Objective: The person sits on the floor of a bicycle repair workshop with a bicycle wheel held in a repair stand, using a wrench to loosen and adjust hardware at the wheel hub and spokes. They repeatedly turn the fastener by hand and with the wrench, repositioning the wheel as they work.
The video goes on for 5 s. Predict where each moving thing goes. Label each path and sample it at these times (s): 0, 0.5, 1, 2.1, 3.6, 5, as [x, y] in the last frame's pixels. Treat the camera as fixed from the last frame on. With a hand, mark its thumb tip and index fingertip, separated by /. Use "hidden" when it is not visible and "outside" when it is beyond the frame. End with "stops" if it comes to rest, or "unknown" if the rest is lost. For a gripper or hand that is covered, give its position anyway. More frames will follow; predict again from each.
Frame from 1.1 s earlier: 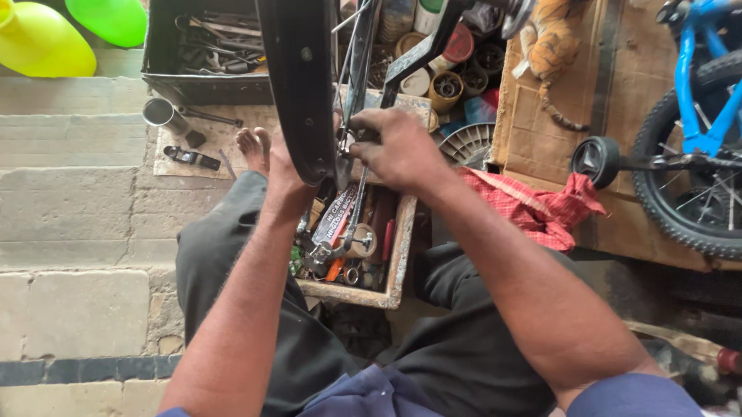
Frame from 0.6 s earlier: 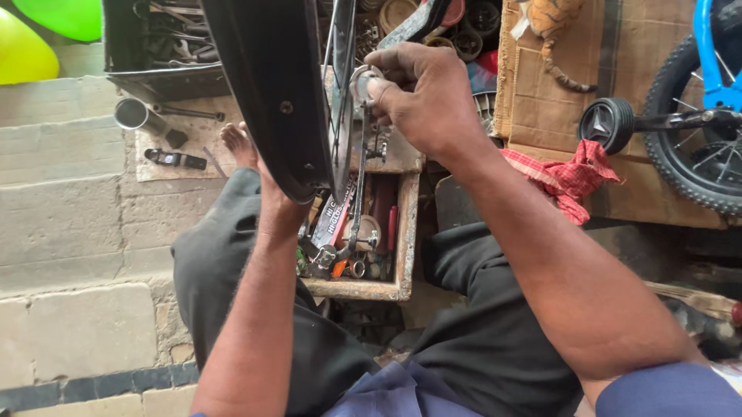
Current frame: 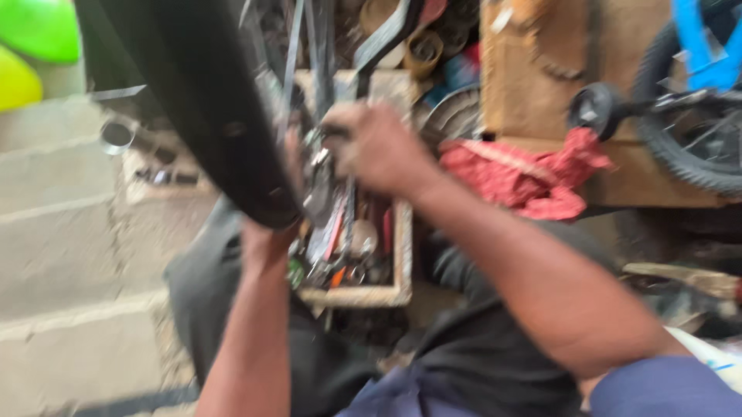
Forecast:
black bicycle wheel rim with spokes: [215, 98] [252, 23] [264, 38] [253, 86] [300, 10] outside
small round metal spoke wrench: [317, 141] [323, 155] [333, 140] [325, 146] hidden hidden
left hand: [301, 137]/[300, 117] [310, 137]/[303, 117] [325, 153]/[325, 117] [315, 147]/[307, 114] [330, 132]/[314, 83] [316, 103]/[308, 76]
right hand: [324, 146]/[321, 130] [331, 166]/[328, 139] [338, 144]/[350, 134] [331, 145]/[330, 125] [331, 157]/[324, 137] [328, 145]/[324, 127]

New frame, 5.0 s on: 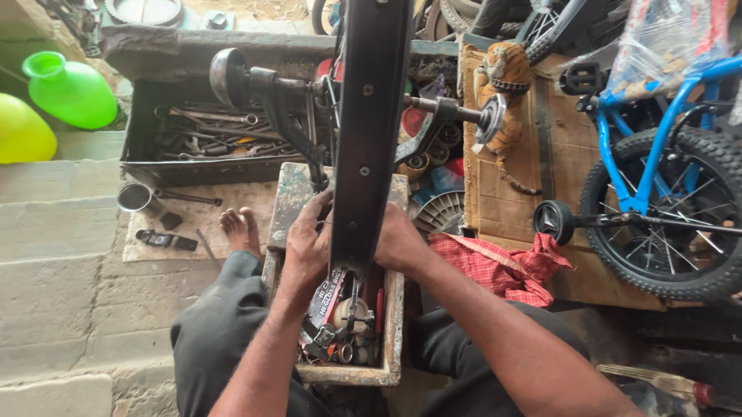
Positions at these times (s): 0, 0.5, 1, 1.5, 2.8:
black bicycle wheel rim with spokes: [366, 122] [348, 132] [391, 128] [385, 138] [310, 184]
left hand: [342, 198]/[336, 178] [340, 213]/[347, 199] [335, 199]/[332, 201] [339, 209]/[338, 202] [307, 232]/[315, 208]
right hand: [345, 231]/[343, 217] [346, 226]/[344, 208] [347, 239]/[346, 211] [348, 215]/[353, 201] [347, 236]/[342, 220]

